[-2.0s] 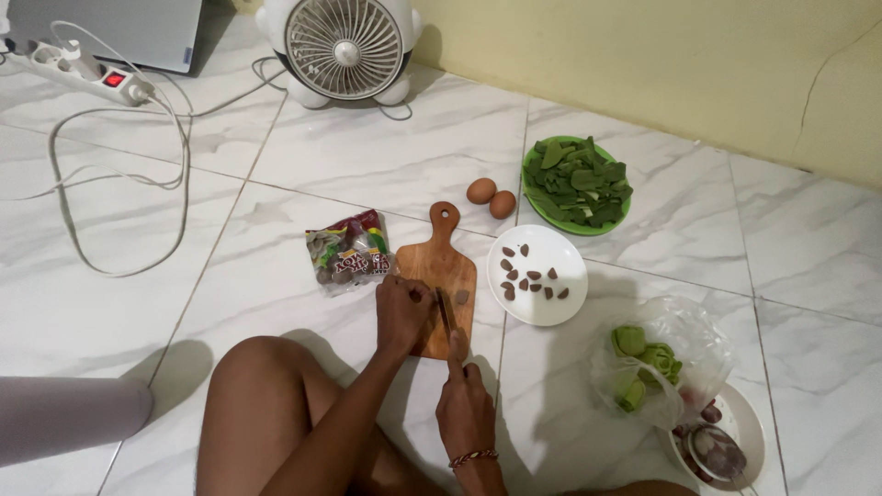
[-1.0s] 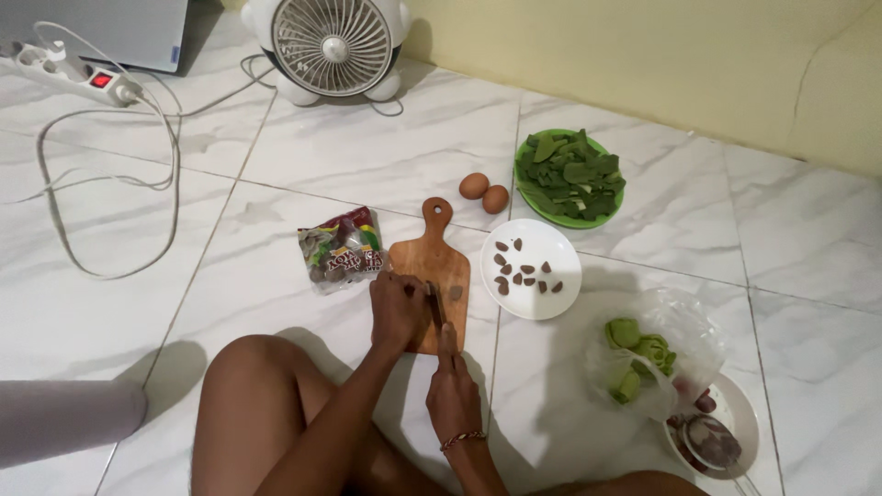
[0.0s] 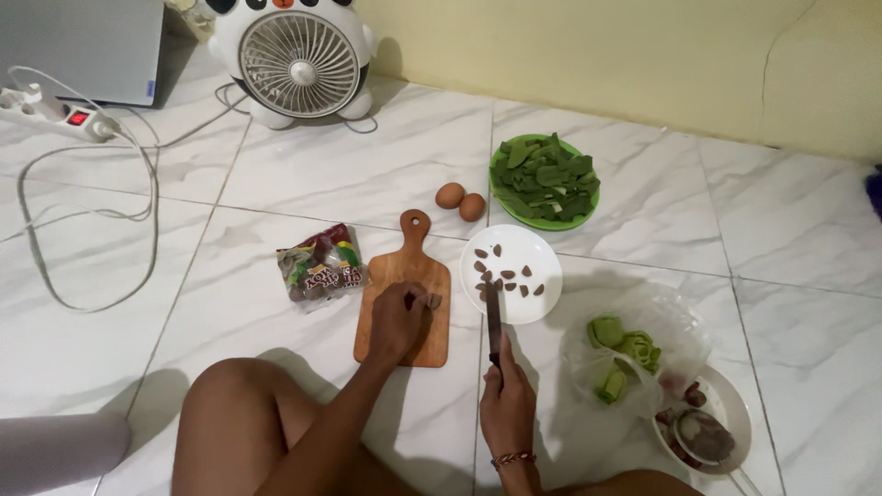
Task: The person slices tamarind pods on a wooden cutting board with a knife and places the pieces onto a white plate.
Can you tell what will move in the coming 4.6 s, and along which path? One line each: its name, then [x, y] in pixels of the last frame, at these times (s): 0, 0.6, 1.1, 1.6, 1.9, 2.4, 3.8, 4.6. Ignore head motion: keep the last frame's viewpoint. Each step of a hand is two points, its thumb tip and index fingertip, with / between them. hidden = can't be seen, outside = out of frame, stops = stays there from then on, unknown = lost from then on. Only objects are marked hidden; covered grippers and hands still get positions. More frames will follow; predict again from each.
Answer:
black-handled kitchen knife: [495, 328] [451, 333] [445, 334] [528, 339] [532, 339] [485, 328] [441, 333] [435, 335]
brown tamarind piece: [419, 299] [413, 303] [421, 301] [491, 290] stops
left hand: [424, 297]/[422, 299] [403, 292]/[402, 297] [417, 292]/[417, 295] [504, 289]/[498, 287] [504, 296]/[503, 286] [416, 294]/[413, 286] [424, 304]/[427, 300] [423, 302]/[423, 299]
right hand: [496, 371]/[507, 331] [462, 379]/[468, 336] [453, 381]/[459, 337] [518, 378]/[537, 345] [523, 376]/[542, 345] [484, 369]/[496, 333] [449, 386]/[453, 339] [439, 393]/[446, 339]

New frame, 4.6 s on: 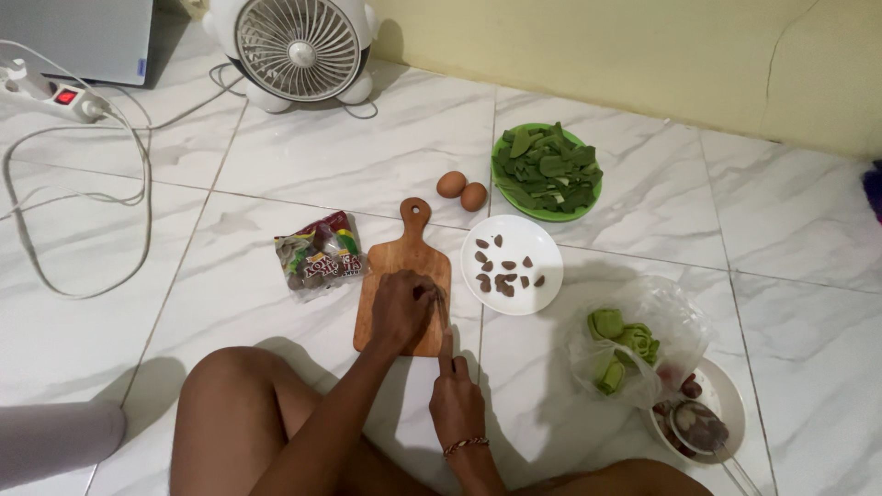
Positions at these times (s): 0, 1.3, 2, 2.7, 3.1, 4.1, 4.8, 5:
black-handled kitchen knife: [444, 328] [519, 323] [514, 322] [465, 319] [398, 326] [385, 316] [420, 327] [422, 324]
brown tamarind piece: [433, 293] [495, 254] stops
left hand: [432, 295]/[432, 291] [510, 257]/[508, 238] [472, 290]/[467, 285] [429, 270]/[426, 272] [316, 252]/[312, 237] [329, 253]/[321, 235] [336, 254]/[328, 236] [334, 258]/[332, 237]
right hand: [448, 386]/[455, 332] [505, 360]/[528, 332] [501, 359]/[525, 331] [463, 360]/[478, 326] [399, 371]/[413, 325] [385, 358]/[397, 316] [422, 374]/[435, 334] [424, 368]/[436, 326]

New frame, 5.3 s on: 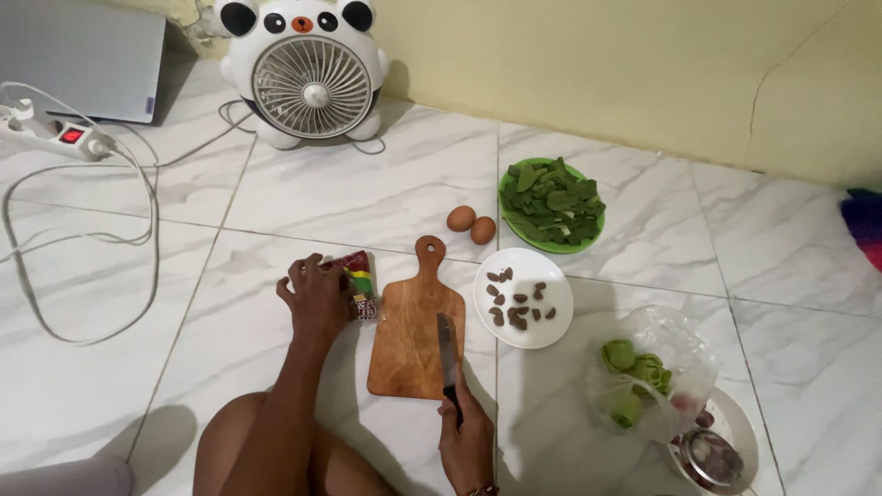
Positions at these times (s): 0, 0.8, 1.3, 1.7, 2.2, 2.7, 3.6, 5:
black-handled kitchen knife: [448, 358] [449, 356] [439, 354] [435, 353] [441, 339] [430, 344] stops
left hand: [349, 293]/[343, 277] [422, 330]/[427, 316] [416, 325]/[411, 319] [417, 325]/[407, 314] [419, 319]/[410, 311] [416, 314]/[411, 312] [415, 316]/[410, 313] [409, 314]/[403, 316]
right hand: [451, 403]/[461, 363] [449, 400]/[461, 359] [441, 399]/[455, 356] [439, 397]/[450, 356] [446, 389]/[455, 343] [437, 398]/[446, 350] [433, 403]/[438, 351] [441, 403]/[453, 355]

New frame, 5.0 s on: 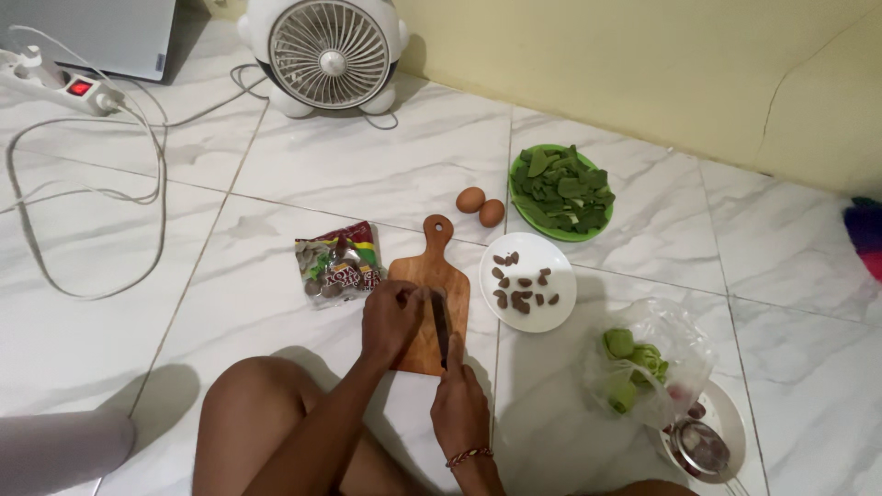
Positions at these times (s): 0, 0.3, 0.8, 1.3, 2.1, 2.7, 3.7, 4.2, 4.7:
black-handled kitchen knife: [442, 327] [442, 331] [436, 323] [434, 323] [432, 320] [442, 330] [454, 328] [489, 329] [507, 331]
left hand: [420, 291]/[414, 293] [416, 291]/[416, 287] [419, 291]/[415, 288] [419, 293]/[417, 289] [420, 290]/[416, 287] [415, 289]/[411, 288] [436, 285]/[429, 264] [442, 298]/[450, 279] [442, 292]/[436, 290]
right hand: [446, 380]/[461, 334] [447, 386]/[462, 340] [442, 377]/[450, 330] [442, 380]/[448, 331] [439, 379]/[443, 330] [451, 395]/[457, 349] [461, 377]/[470, 335] [494, 376]/[503, 337] [507, 375]/[519, 340]

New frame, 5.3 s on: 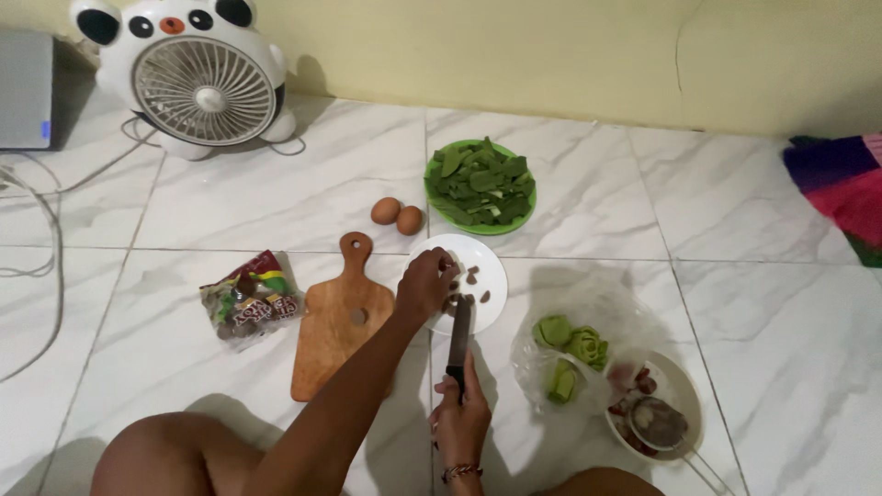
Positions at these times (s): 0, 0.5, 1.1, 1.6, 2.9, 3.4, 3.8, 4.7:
black-handled kitchen knife: [459, 339] [449, 344] [376, 356] [374, 349] [359, 348] [358, 348] [359, 344] [373, 364]
left hand: [456, 268]/[449, 266] [409, 267]/[412, 263] [340, 319]/[342, 315] [340, 319]/[331, 322] [338, 319]/[332, 319] stops
right hand: [450, 383]/[470, 351] [441, 388]/[459, 351] [380, 398]/[391, 358] [386, 397]/[390, 353] [375, 405]/[376, 354] [376, 401]/[372, 351] [378, 401]/[371, 352] [399, 421]/[383, 379]

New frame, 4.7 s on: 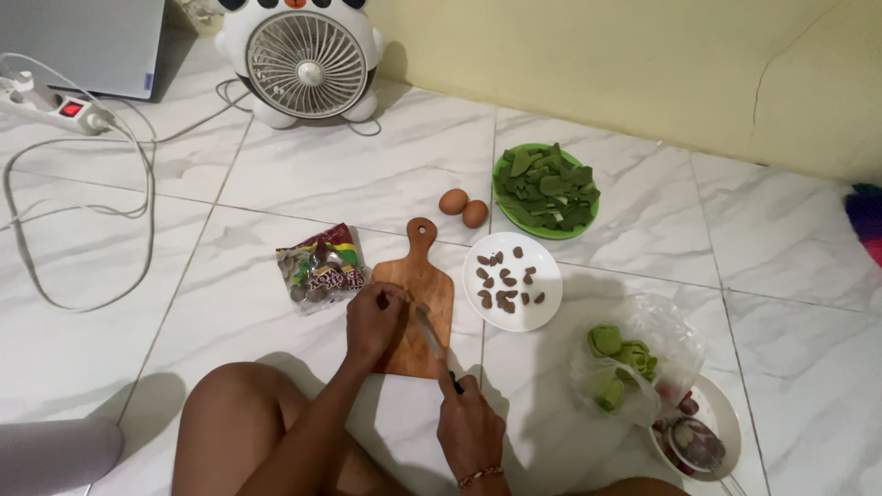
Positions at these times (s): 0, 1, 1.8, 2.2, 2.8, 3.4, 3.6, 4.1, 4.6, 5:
black-handled kitchen knife: [434, 344] [545, 341] [546, 333] [480, 328] [369, 318] [368, 320] [384, 323] [424, 337] [412, 339] [413, 332]
brown tamarind piece: [407, 298] [516, 299] [508, 275] stops
left hand: [402, 294]/[399, 292] [525, 294]/[526, 299] [529, 270]/[525, 273] [434, 268]/[429, 282] [314, 266]/[304, 263] [315, 268]/[305, 256] [315, 258]/[301, 245] [396, 315]/[388, 299] stops
right hand: [454, 401]/[443, 360] [535, 378]/[551, 351] [535, 368]/[553, 345] [478, 371]/[490, 336] [373, 361]/[384, 323] [369, 366]/[382, 327] [385, 367]/[398, 330] [420, 379]/[439, 341] [410, 384]/[426, 341] [415, 380]/[426, 336]

